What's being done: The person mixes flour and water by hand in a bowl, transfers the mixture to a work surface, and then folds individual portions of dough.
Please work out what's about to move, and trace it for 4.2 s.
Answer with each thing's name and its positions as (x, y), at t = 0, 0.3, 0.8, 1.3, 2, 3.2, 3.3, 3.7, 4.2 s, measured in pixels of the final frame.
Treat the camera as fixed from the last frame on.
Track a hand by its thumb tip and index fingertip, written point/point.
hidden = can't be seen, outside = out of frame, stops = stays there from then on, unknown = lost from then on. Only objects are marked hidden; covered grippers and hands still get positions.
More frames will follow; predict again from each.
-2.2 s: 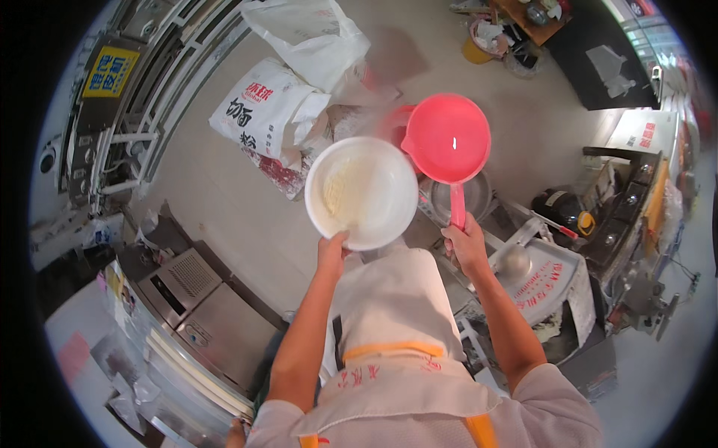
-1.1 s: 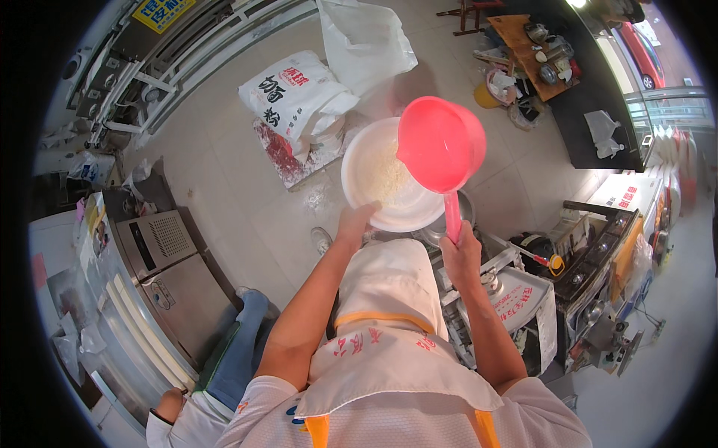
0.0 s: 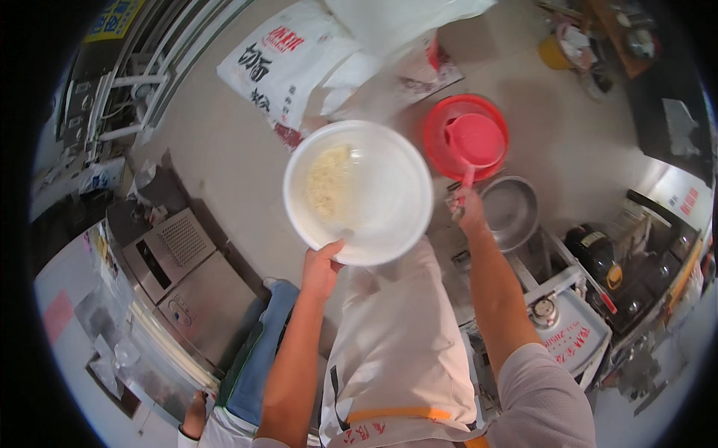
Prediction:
white plastic bowl: (358, 192) (366, 182) (360, 199) (325, 304) (268, 395) (274, 422) (278, 421) (302, 437) outside
crumbly yellow dough mixture: (331, 183) (342, 176) (334, 190) (302, 328) (280, 409) (300, 432) (308, 431) (328, 447) outside
left hand: (341, 242)/(342, 231) (351, 230)/(350, 217) (352, 257)/(352, 239) (329, 362)/(335, 343) (303, 417)/(299, 401) (312, 439)/(310, 426) (316, 437)/(315, 425) (340, 447)/(336, 436) outside
right hand: (458, 191)/(459, 190) (448, 181)/(449, 182) (498, 215)/(500, 201) (325, 345)/(293, 330) (254, 405)/(234, 401) (292, 433)/(291, 434) (307, 430)/(303, 433) outside outside

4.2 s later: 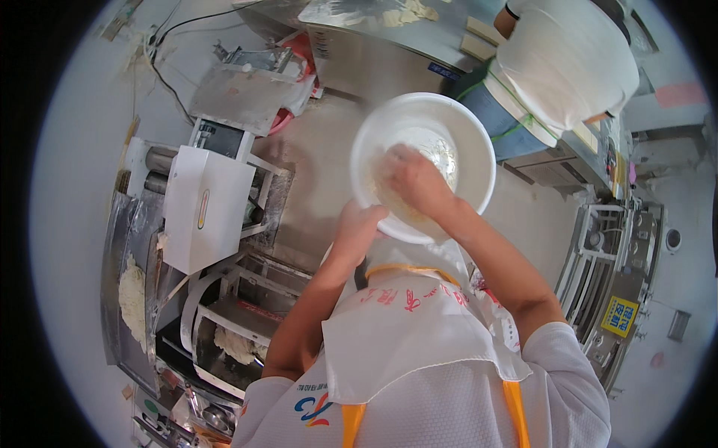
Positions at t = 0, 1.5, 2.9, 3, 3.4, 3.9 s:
white plastic bowl: (423, 168) (302, 56) (274, 69) (254, 83) (207, 277) (244, 402)
crumbly yellow dough mixture: (395, 196) (303, 88) (292, 99) (263, 112) (234, 283) (260, 411)
left hand: (385, 209)/(387, 201) (285, 95)/(288, 96) (263, 108)/(266, 114) (259, 125)/(261, 129) (246, 314)/(244, 302) (286, 421)/(280, 411)
right hand: (393, 183)/(383, 167) (320, 77)/(312, 75) (274, 95)/(253, 92) (273, 109)/(251, 116) (209, 250)/(201, 261) (251, 440)/(251, 444)

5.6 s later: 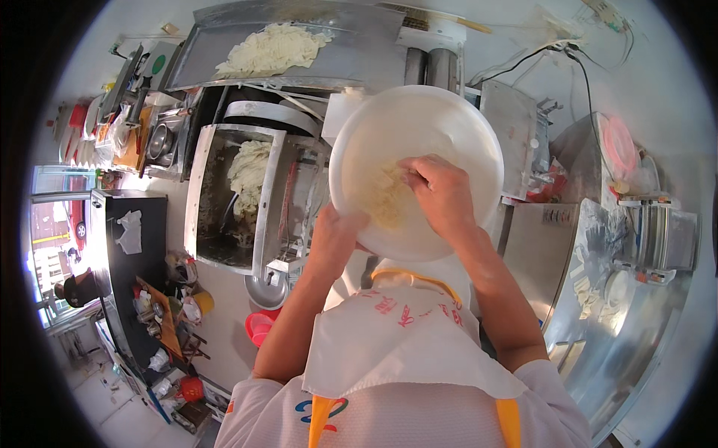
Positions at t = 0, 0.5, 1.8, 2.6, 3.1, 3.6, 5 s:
white plastic bowl: (416, 172) (416, 180) (369, 195) (375, 185) (374, 174) (380, 175) (397, 196)
crumbly yellow dough mixture: (387, 196) (383, 215) (363, 232) (372, 224) (369, 215) (370, 219) (374, 234)
left hand: (366, 214)/(373, 206) (367, 223)/(375, 211) (322, 228)/(334, 223) (328, 225)/(337, 214) (331, 217)/(341, 206) (335, 219)/(347, 209) (345, 229)/(356, 222)
right hand: (411, 178)/(407, 160) (394, 222)/(380, 204) (356, 174)/(353, 166) (391, 168)/(386, 165) (390, 180)/(385, 170) (386, 203)/(379, 193) (369, 215)/(366, 202)

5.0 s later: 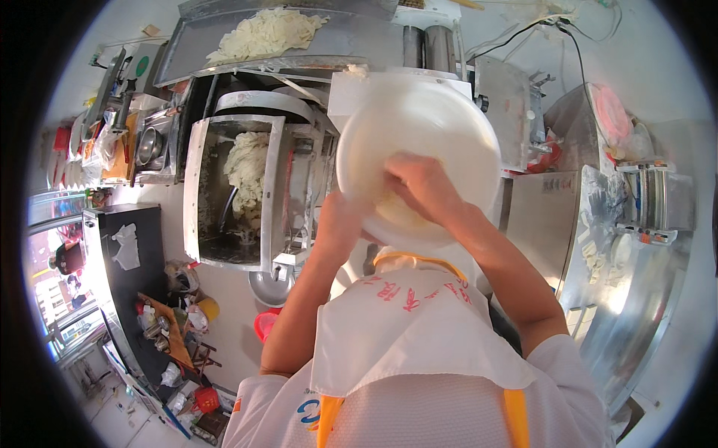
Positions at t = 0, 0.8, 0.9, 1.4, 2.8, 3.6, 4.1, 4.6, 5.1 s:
white plastic bowl: (418, 166) (433, 169) (429, 166) (435, 154) (502, 151) (502, 125) (475, 97) (407, 58) outside
crumbly yellow dough mixture: (398, 207) (421, 208) (418, 207) (418, 193) (511, 130) (467, 123) (436, 100) (371, 77) outside
left hand: (368, 204)/(377, 198) (383, 202)/(390, 198) (379, 199)/(385, 194) (391, 196)/(394, 185) (460, 177)/(459, 169) (450, 127)/(453, 125) (426, 111)/(427, 110) (356, 92)/(362, 95) (260, 52)/(239, 39)
right hand: (392, 187)/(388, 174) (408, 157)/(400, 151) (421, 151)/(416, 146) (431, 168)/(430, 167) (522, 137)/(531, 125) (483, 111)/(482, 98) (472, 110)/(473, 104) (469, 39)/(480, 31) outside

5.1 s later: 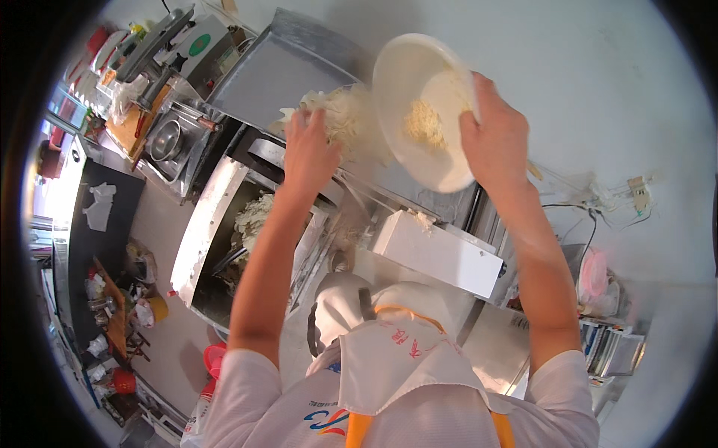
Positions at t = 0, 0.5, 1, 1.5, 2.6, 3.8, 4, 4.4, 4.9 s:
white plastic bowl: (426, 112) (380, 81) (381, 81) (396, 66) (399, 74) (383, 68) (413, 69) (465, 107) (495, 151)
crumbly yellow dough mixture: (424, 123) (382, 88) (397, 104) hidden hidden hidden hidden hidden hidden
pile of pale dough scraps: (342, 123) (362, 119) (370, 120) (361, 129) (369, 112) (358, 132) stops
left hand: (343, 148)/(327, 114) (360, 120)/(342, 97) (407, 121)/(411, 98) (370, 133)/(379, 121) (414, 128)/(435, 120) (320, 121)/(333, 106) (324, 127)/(339, 108) (336, 114)/(353, 92) (362, 125)/(367, 106)
right hand: (471, 114)/(473, 81) (415, 75)/(409, 43) (404, 63)/(400, 39) (436, 62)/(428, 30) (451, 68)/(444, 40) (440, 77)/(433, 40) (464, 88)/(464, 50) (514, 142)/(527, 110) (536, 195)/(556, 169)

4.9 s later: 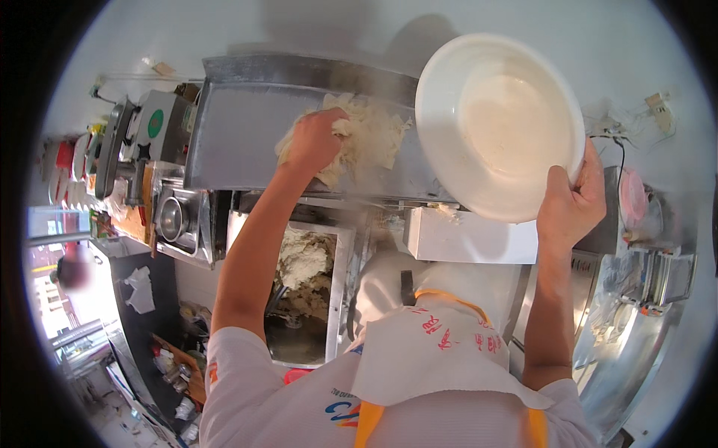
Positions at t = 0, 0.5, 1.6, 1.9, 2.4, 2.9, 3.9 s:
white plastic bowl: (500, 128) (525, 147) (550, 195) (581, 226) (640, 210) (637, 198) hidden
pile of pale dough scraps: (350, 138) (348, 140) (335, 140) (346, 138) (337, 135) stops
left hand: (348, 135)/(346, 113) (330, 130)/(324, 110) (327, 159)/(341, 143) (342, 160)/(347, 152) (320, 137)/(309, 135) (357, 141)/(353, 129) (411, 368)/(409, 367)
right hand: (560, 170)/(575, 132) (576, 187)/(592, 157) (590, 238)/(601, 219) (600, 269)/(607, 259) (634, 228)/(634, 232) (638, 215)/(635, 213) (435, 318)/(433, 316)

